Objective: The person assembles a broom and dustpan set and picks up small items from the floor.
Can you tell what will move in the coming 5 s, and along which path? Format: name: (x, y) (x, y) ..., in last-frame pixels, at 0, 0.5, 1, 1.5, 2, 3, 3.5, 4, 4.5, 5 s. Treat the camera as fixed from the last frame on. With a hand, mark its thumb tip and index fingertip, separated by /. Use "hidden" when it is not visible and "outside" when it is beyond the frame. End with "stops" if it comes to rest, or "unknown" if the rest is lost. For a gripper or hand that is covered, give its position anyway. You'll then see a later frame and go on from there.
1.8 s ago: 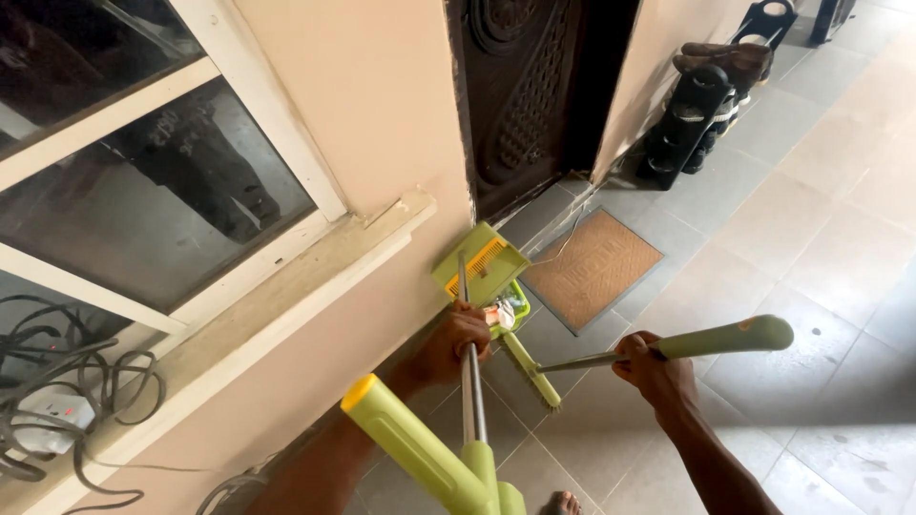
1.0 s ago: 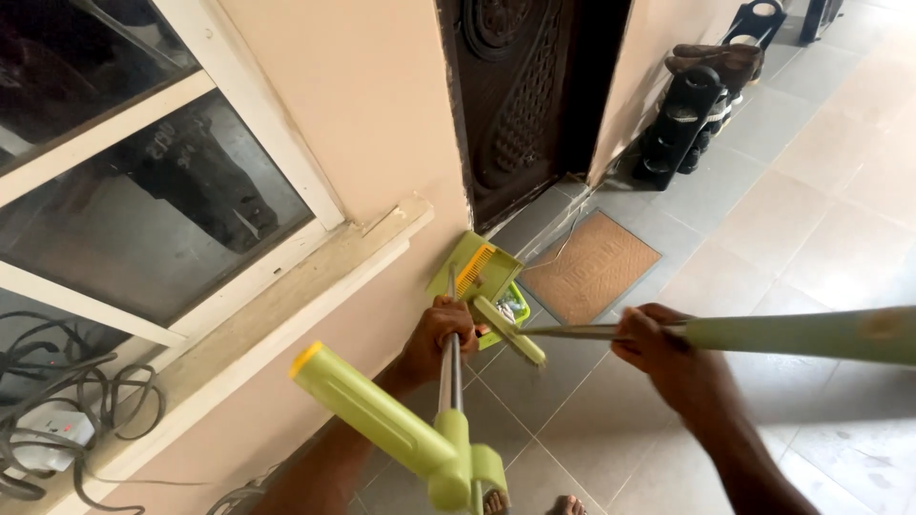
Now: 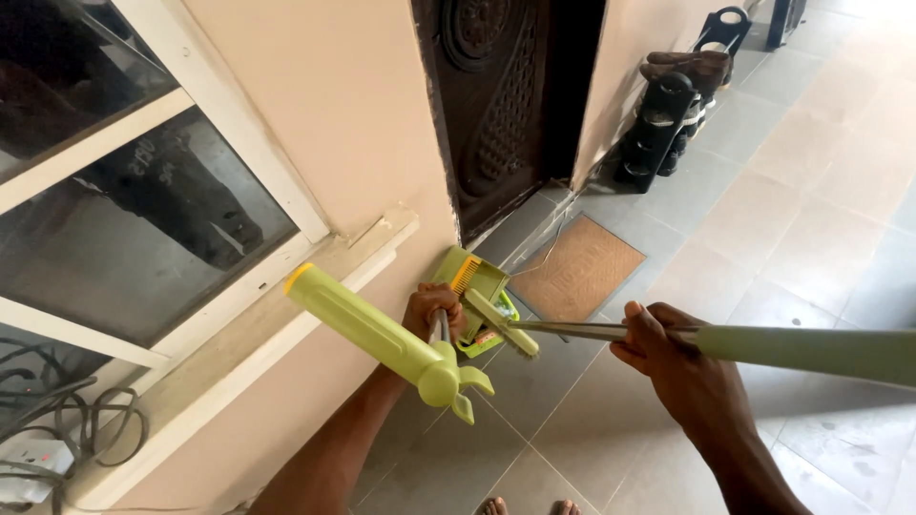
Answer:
green long-handled dustpan: (469, 278) (475, 268) (473, 280) (464, 302) (442, 315) (445, 309) (444, 316) (448, 294) (483, 265) (484, 270)
green broom with metal shaft: (615, 332) (624, 319) (612, 328) (626, 322) (584, 330) (552, 365) (559, 410) (584, 403) (607, 397) (616, 394)
left hand: (460, 309)/(445, 321) (452, 299)/(443, 302) (459, 283)/(453, 276) (457, 249)/(441, 271) (486, 285)/(474, 299) (457, 338)/(471, 335) (446, 349)/(438, 362) (437, 349)/(425, 358) (444, 343)/(430, 353) (448, 341)/(433, 352)
right hand: (635, 305)/(622, 334) (659, 293)/(640, 318) (624, 308)/(614, 335) (660, 285)/(648, 321) (594, 308)/(583, 328) (569, 352)/(552, 353) (588, 429)/(564, 419) unknown

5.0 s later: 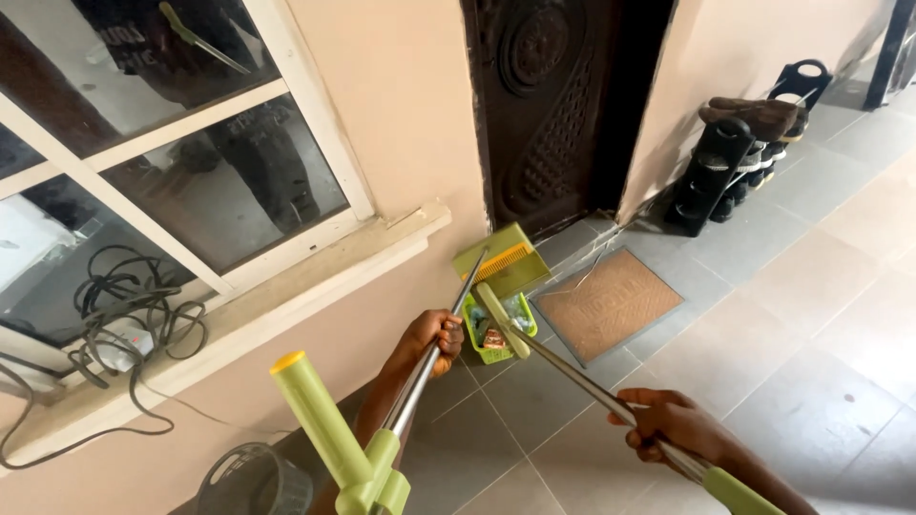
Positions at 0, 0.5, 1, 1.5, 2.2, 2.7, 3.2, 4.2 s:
green broom with metal shaft: (601, 396) (606, 403) (601, 396) (598, 393) (596, 401) (584, 403) (580, 402) (572, 405)
right hand: (634, 423)/(616, 405) (642, 431)/(621, 406) (636, 419)/(616, 399) (631, 413)/(615, 395) (621, 432)/(608, 408) (619, 443)/(601, 418) (607, 455)/(599, 436) (609, 447)/(610, 445)

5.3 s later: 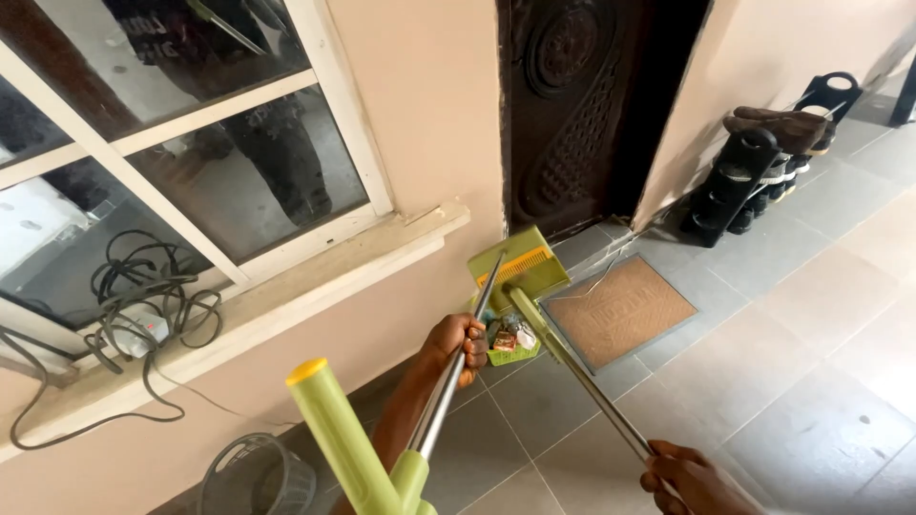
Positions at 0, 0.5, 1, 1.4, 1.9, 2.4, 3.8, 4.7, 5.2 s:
green long-handled dustpan: (517, 269) (494, 289) (447, 356) (449, 412) (504, 451) (551, 481) (571, 488) (558, 468) (562, 466)
green broom with metal shaft: (601, 401) (610, 409) (580, 448) (558, 448) (551, 416) (592, 419) (578, 402) (572, 388) (567, 381)
left hand: (484, 324)/(468, 330) (448, 324)/(445, 328) (415, 349)/(409, 360) (466, 383)/(474, 389) (507, 394)/(507, 403) (539, 384)/(549, 394) (585, 413)/(568, 399) (576, 413)/(564, 373) (577, 396)/(570, 376)
right hand: (656, 460)/(649, 451) (663, 444)/(638, 430) (606, 444)/(585, 443) (547, 426)/(530, 442) (547, 401)/(544, 426) (590, 389)/(587, 413) (574, 389)/(557, 412) (560, 376)/(564, 380) (555, 374)/(571, 386)

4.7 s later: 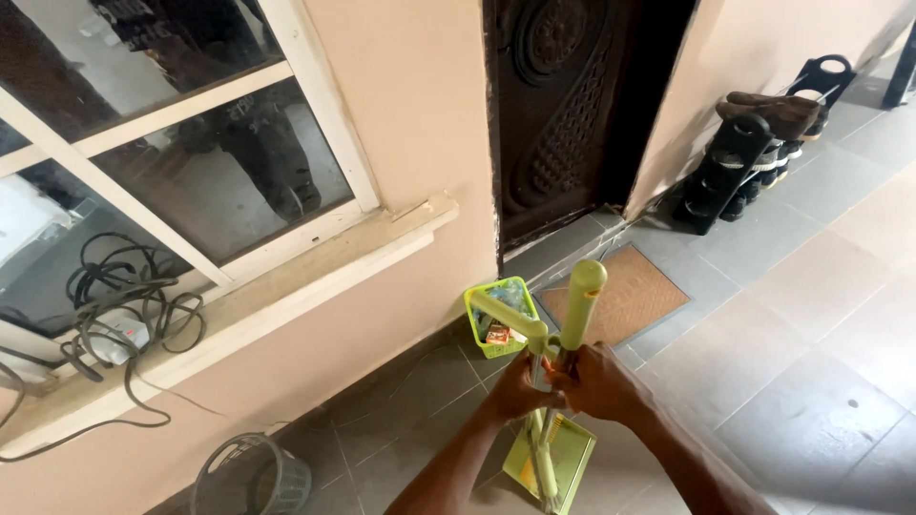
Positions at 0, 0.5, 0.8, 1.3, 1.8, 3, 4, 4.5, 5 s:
green long-handled dustpan: (550, 458) (554, 459) (557, 464) (556, 469) (563, 468) (555, 474) (579, 476) stops
green broom with metal shaft: (561, 379) (556, 371) (557, 365) (558, 366) (548, 351) (562, 362) (571, 394) (581, 397) (592, 398)
left hand: (566, 403)/(554, 363) (568, 386)/(560, 366) (567, 377)/(557, 356) (547, 361)/(556, 353) (556, 369)/(541, 345) (560, 369)/(551, 360) (586, 403)/(577, 376) (597, 410)/(600, 374) (606, 414)/(607, 372)
right hand: (549, 368)/(553, 371) (544, 366)/(561, 377) (550, 372)/(556, 373) (542, 379)/(559, 382) (537, 345)/(539, 323) (564, 358)/(558, 343) (569, 374)/(562, 351) (581, 388)/(566, 352) (580, 396)/(576, 356)

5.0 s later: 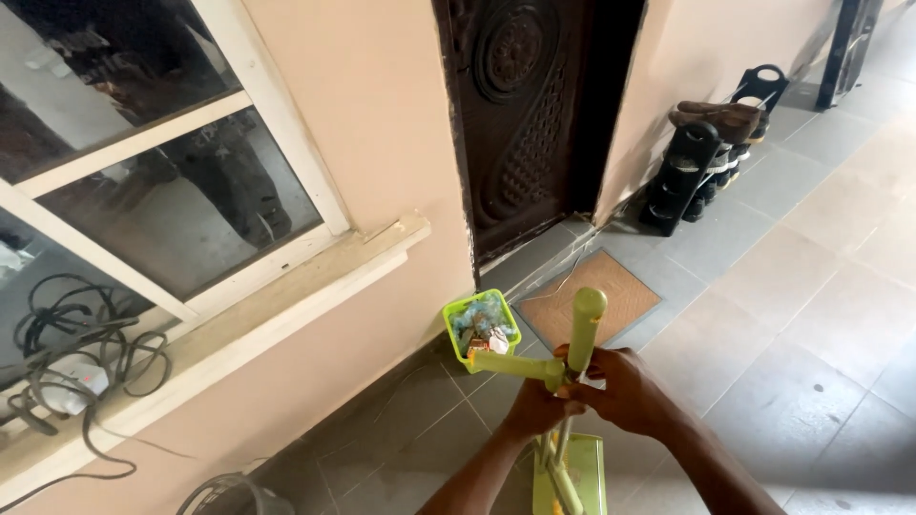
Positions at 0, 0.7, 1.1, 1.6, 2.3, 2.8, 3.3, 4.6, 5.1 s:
lime green waste basket with trash: (481, 328) (481, 328) (481, 328) (481, 328) (481, 328) (481, 328) (481, 328) (482, 371) (434, 415)
left hand: (588, 406)/(586, 365) (584, 404)/(572, 364) (534, 404)/(508, 362) (434, 411)/(426, 390) (399, 388)/(395, 370) (428, 374)/(422, 357) (459, 376)/(447, 371) (459, 418)/(457, 416) (419, 470)/(419, 466)
right hand: (561, 389)/(554, 351) (571, 400)/(570, 352) (593, 478)/(617, 468) (520, 486)/(516, 479) (481, 427)/(484, 431) (489, 394)/(488, 393) (513, 385)/(516, 388) (521, 418)/(523, 424) (484, 458)/(489, 464)

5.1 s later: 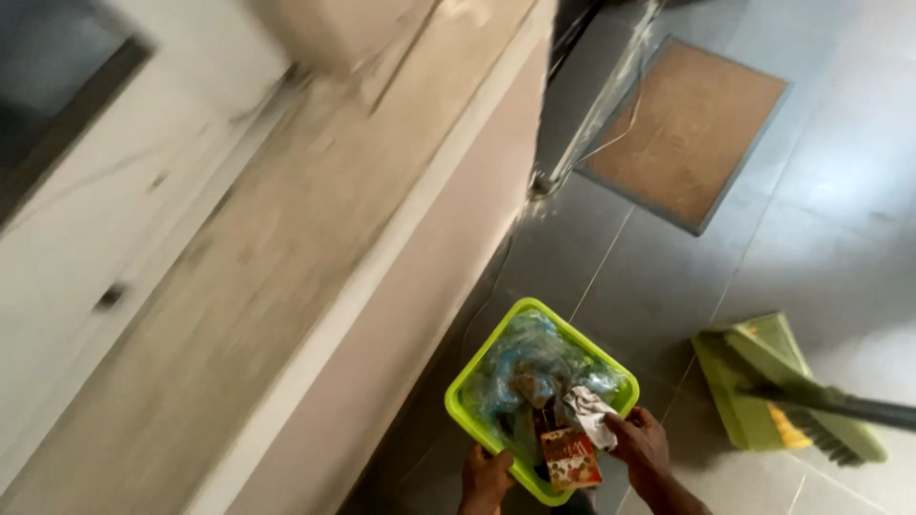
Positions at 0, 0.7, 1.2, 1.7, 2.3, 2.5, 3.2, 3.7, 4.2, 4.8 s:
green broom with metal shaft: (830, 405) (830, 405) (830, 405) (830, 405) (830, 405) (830, 405) (830, 405) outside (892, 267) (638, 229)
lime green waste basket with trash: (541, 399) outside outside outside stops
left hand: (508, 451)/(502, 440) outside outside outside outside outside unknown
right hand: (609, 412)/(612, 413) (518, 494)/(524, 488) (484, 482)/(489, 473) outside/(530, 506) outside outside unknown

